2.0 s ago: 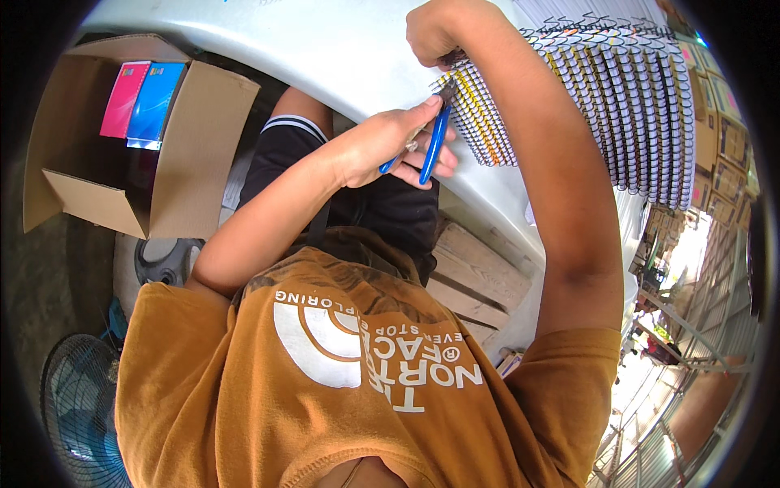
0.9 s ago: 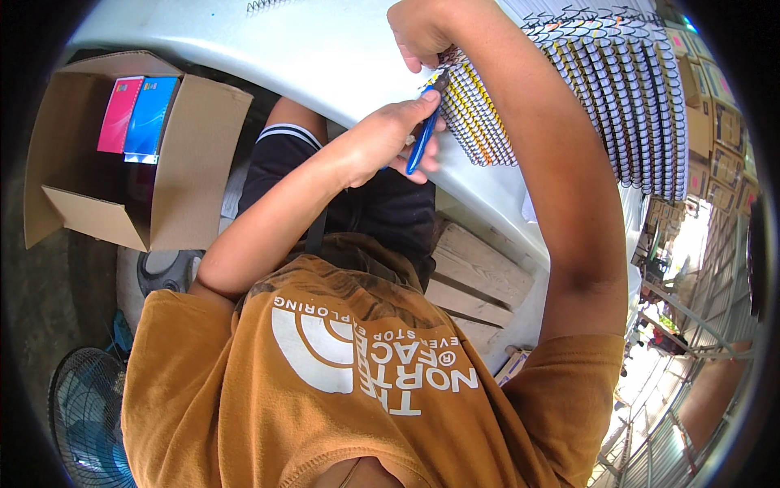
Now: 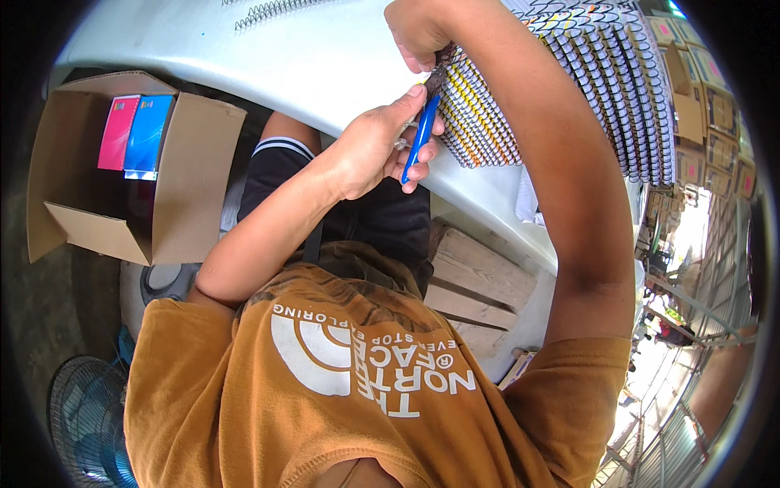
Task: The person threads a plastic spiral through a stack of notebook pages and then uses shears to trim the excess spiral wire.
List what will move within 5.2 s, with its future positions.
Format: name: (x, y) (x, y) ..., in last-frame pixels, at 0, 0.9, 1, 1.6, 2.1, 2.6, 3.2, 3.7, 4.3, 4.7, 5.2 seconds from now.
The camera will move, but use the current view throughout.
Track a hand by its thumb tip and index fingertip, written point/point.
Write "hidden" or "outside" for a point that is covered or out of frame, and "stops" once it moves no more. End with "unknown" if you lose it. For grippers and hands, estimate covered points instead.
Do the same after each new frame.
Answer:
blue-handled wire cutters: (427, 116) (431, 112) (433, 115) (447, 109) (450, 113) (461, 105) (461, 103) (468, 97) (481, 99) (497, 97) (507, 88)
bunch of black spiral offcuts: (445, 54) (459, 50) (459, 47) (466, 43) (472, 39) (473, 36) (490, 32) (489, 27) (508, 23) (515, 28) (532, 16)
left hand: (415, 89)/(443, 131) (423, 92)/(446, 134) (425, 89)/(449, 136) (439, 84)/(462, 131) (437, 84)/(462, 135) (450, 76)/(477, 125) (446, 76)/(472, 131) (437, 71)/(479, 130) (468, 67)/(495, 128) (481, 63)/(511, 123) (486, 57)/(514, 118)
right hand: (436, 67)/(436, 62) (451, 63)/(447, 57) (450, 62)/(443, 57) (468, 56)/(457, 57) (467, 56)/(447, 56) (466, 49)/(441, 51) (486, 50)/(453, 47) (479, 41)/(453, 40) (497, 46)/(469, 39) (504, 53)/(474, 43) (528, 34)/(522, 29)

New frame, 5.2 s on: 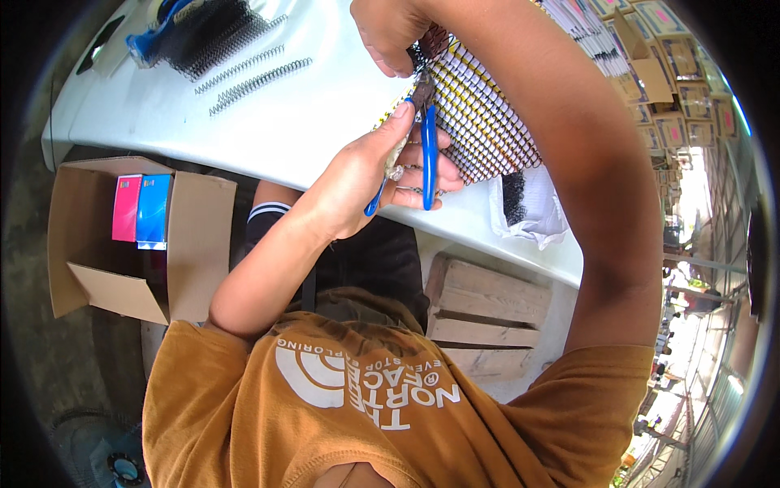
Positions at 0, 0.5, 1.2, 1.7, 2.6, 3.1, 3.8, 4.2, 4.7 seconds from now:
blue-handled wire cutters: (423, 121) (436, 121) (424, 107) (434, 103) (442, 103) (447, 98) (444, 90) (453, 89) (443, 73)
bunch of black spiral offcuts: (428, 48) (440, 54) (435, 43) (439, 47) (431, 56) (410, 39) (391, 32) (391, 18) (365, 17)
left hand: (395, 101)/(441, 145) (406, 95)/(463, 144) (393, 81)/(449, 131) (398, 79)/(465, 130) (410, 79)/(468, 130) (412, 72)/(475, 120) (410, 53)/(465, 115) (421, 49)/(491, 105) (396, 32)/(483, 91)
right hand: (425, 67)/(426, 62) (429, 68)/(435, 62) (430, 55)/(430, 46) (429, 51)/(424, 40) (417, 57)/(413, 40) (389, 37)/(402, 20) (369, 23)/(378, 14) (358, 8)/(384, 4) (328, 1)/(364, 0)

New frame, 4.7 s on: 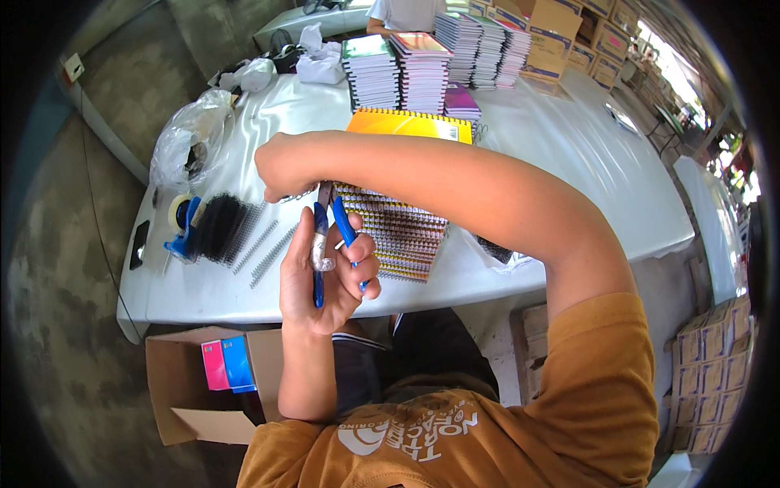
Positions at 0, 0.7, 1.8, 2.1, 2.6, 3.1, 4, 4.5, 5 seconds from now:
blue-handled wire cutters: (330, 221) (342, 216) (495, 273) (364, 241) (343, 213) (341, 233) (347, 231) (345, 234) (346, 238)
bunch of black spiral offcuts: (296, 195) (281, 166) hidden hidden hidden hidden hidden hidden hidden
left hand: (298, 213)/(352, 217) (312, 205)/(364, 211) (502, 268)/(503, 292) (336, 239)/(398, 247) (350, 219)/(345, 231) (304, 225)/(372, 232) (310, 228)/(376, 233) (317, 226)/(374, 239) (313, 232)/(377, 235)
right hand: (270, 200)/(289, 184) (259, 162)/(276, 168) (490, 169)/(493, 180) (503, 145)/(504, 147) (385, 179)/(383, 156) (396, 180)/(385, 145) (401, 178)/(385, 141) (388, 194)/(373, 148) (394, 197)/(373, 145)

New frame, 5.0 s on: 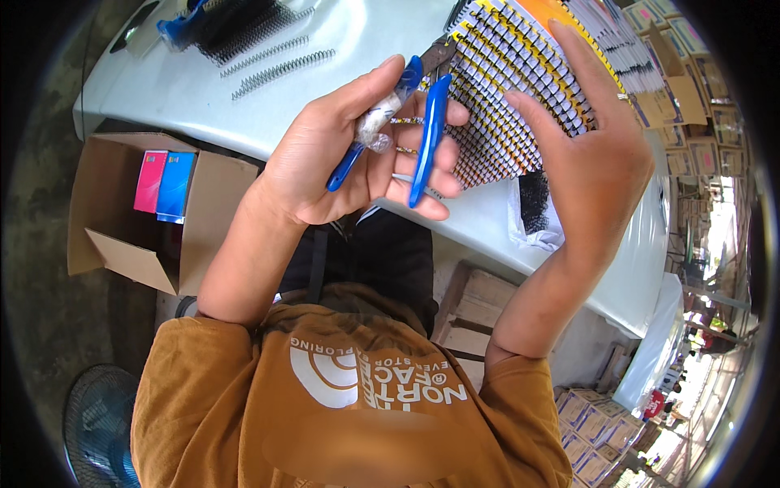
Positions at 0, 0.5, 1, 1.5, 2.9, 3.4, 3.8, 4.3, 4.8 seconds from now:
blue-handled wire cutters: (425, 93) (427, 99) (414, 104) (411, 102) (405, 103) (390, 133) stops
white plastic bag of wire scraps: (533, 211) (533, 211) (533, 211) (533, 211) (533, 211) (533, 211) (562, 208) stops
left hand: (384, 56)/(467, 118) (390, 60)/(456, 129) (374, 67)/(436, 132) (370, 74)/(448, 125) (398, 112)/(409, 135) (365, 104)/(426, 149) (376, 117)/(407, 145) (365, 112)/(417, 151) (381, 128)/(404, 153)
right hand: (521, 96)/(556, 30) (528, 98)/(558, 30) (510, 106)/(541, 24) (516, 105)/(540, 18) (525, 115)/(552, 21) (558, 184)/(619, 184) (553, 211)/(561, 190) (507, 189)/(555, 152) (478, 188)/(514, 144)

